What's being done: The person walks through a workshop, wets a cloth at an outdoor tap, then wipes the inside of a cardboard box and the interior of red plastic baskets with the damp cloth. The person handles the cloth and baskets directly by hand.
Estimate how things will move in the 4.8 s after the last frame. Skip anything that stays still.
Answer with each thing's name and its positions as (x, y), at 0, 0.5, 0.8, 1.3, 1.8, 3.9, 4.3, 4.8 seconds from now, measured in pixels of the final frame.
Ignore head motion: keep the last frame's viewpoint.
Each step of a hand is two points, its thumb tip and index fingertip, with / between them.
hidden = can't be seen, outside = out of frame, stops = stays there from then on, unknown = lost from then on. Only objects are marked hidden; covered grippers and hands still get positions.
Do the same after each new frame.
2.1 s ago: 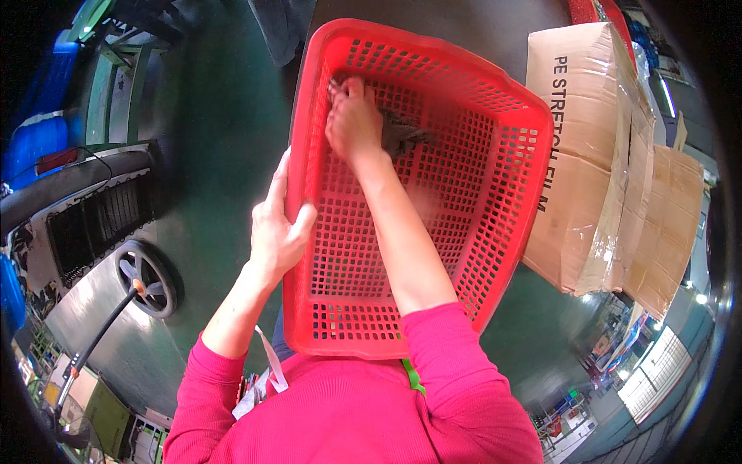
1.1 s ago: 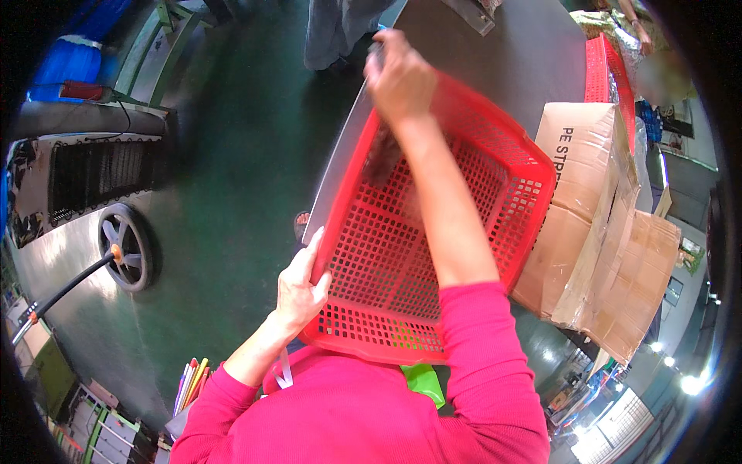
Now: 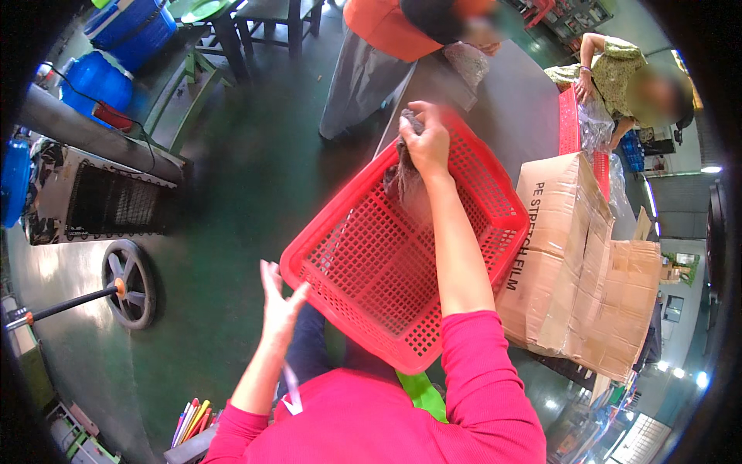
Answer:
red perforated plastic basket: (403, 241) (420, 233) (415, 248) (409, 258) (422, 262) (403, 247) (410, 245) (382, 278)
gray cloth: (406, 160) (331, 239) (405, 164) (419, 193) (442, 146) (436, 325) (335, 318) (431, 330)
left hand: (311, 280)/(263, 258) (327, 278)/(299, 247) (332, 309)/(301, 275) (382, 193)/(364, 137) (365, 192)/(379, 147) (319, 278)/(312, 232) (325, 266)/(324, 222) (355, 359)/(339, 332)
right hand: (403, 121)/(414, 107) (268, 247)/(264, 244) (412, 118)/(418, 111) (423, 202)/(431, 190) (429, 146)/(427, 137) (440, 331)/(449, 329) (321, 336)/(323, 326) (429, 334)/(449, 327)

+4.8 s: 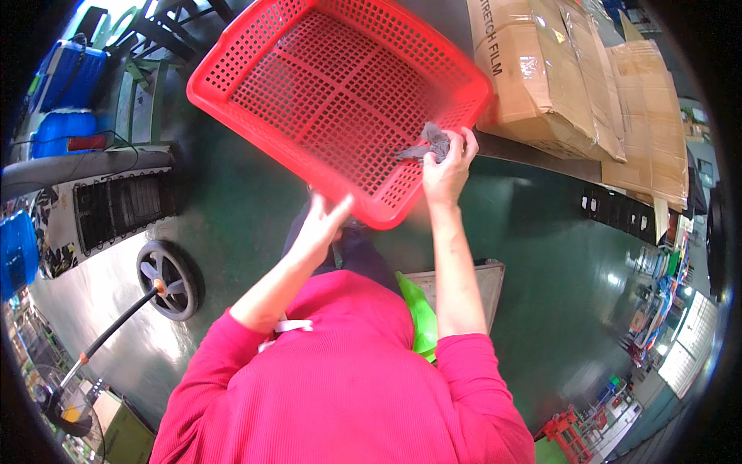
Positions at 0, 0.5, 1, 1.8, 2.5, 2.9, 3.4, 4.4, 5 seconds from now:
red perforated plastic basket: (342, 99) (354, 97) (336, 77) (358, 94) (335, 62) (338, 64) (358, 96) (343, 74) (376, 90)
gray cloth: (429, 144) (420, 74) (393, 65) (429, 82) (290, 48) (283, 38) (287, 73) (437, 50) (414, 40)
left hand: (347, 195)/(330, 181) (246, 44)/(230, 34) (248, 83)/(252, 49) (244, 88)/(248, 52) (252, 81)/(254, 50) (253, 78)/(248, 43) (266, 29)/(282, 30) (212, 164)/(219, 161) outside
right hand: (430, 151)/(447, 131) (429, 62)/(447, 55) (393, 51)/(403, 62) (437, 89)/(435, 78) (288, 61)/(290, 48) (281, 49)/(283, 36) (283, 62)/(283, 65) (441, 50)/(443, 37) (420, 32)/(435, 34)

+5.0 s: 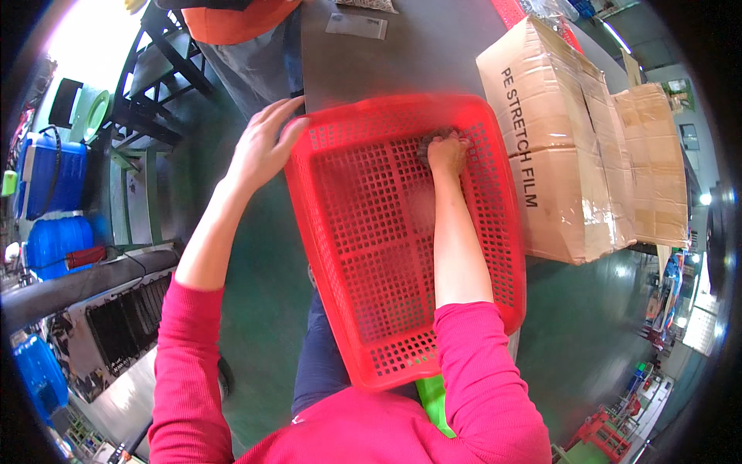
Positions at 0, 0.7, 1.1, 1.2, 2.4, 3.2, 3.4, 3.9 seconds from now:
gray cloth: (431, 146) (358, 182) (392, 154) (379, 159) (358, 187) (451, 206) (479, 256) (430, 231)
left hand: (303, 124)/(298, 99) (326, 133)/(324, 128) (332, 133)/(327, 131) (333, 134)/(328, 130) (340, 129)/(331, 124) (331, 135)/(322, 129) (330, 136)/(319, 130) (330, 138)/(318, 135)
right hand: (438, 136)/(452, 134) (363, 179)/(359, 169) (384, 157)/(395, 155) (364, 167)/(376, 160) (333, 212)/(318, 194) (471, 221)/(465, 206) (497, 219)/(497, 210) (443, 157)/(451, 138)

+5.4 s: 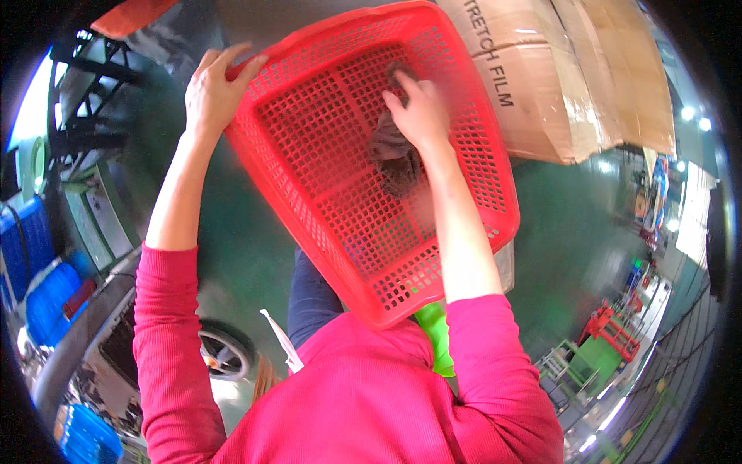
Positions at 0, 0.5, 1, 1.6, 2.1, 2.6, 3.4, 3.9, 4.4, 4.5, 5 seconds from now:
red perforated plastic basket: (378, 166) (358, 158) (365, 156) (372, 149) (371, 149) (361, 144) (357, 149) (365, 151) (362, 170) (359, 172) (356, 209)
gray cloth: (397, 145) (292, 165) (299, 127) (400, 79) (406, 72) (365, 78) (268, 97) (349, 142) (336, 148) (335, 145) (367, 142)
left hand: (254, 61)/(244, 48) (256, 171)/(226, 141) (256, 159)/(224, 134) (261, 137)/(234, 109) (260, 140)/(232, 115) (255, 156)/(205, 116) (255, 128)/(208, 112) (249, 141)/(198, 122) (226, 122)/(196, 88) (236, 122)/(228, 77) (222, 239)/(200, 213)
right hand: (385, 98)/(400, 76) (326, 184)/(306, 166) (298, 170)/(285, 148) (431, 53)/(397, 17) (465, 30)/(427, 20) (353, 92)/(359, 61) (284, 106)/(258, 97) (371, 146)/(349, 132) (333, 180)/(330, 165) (334, 168)/(330, 161) (387, 140)/(387, 146)

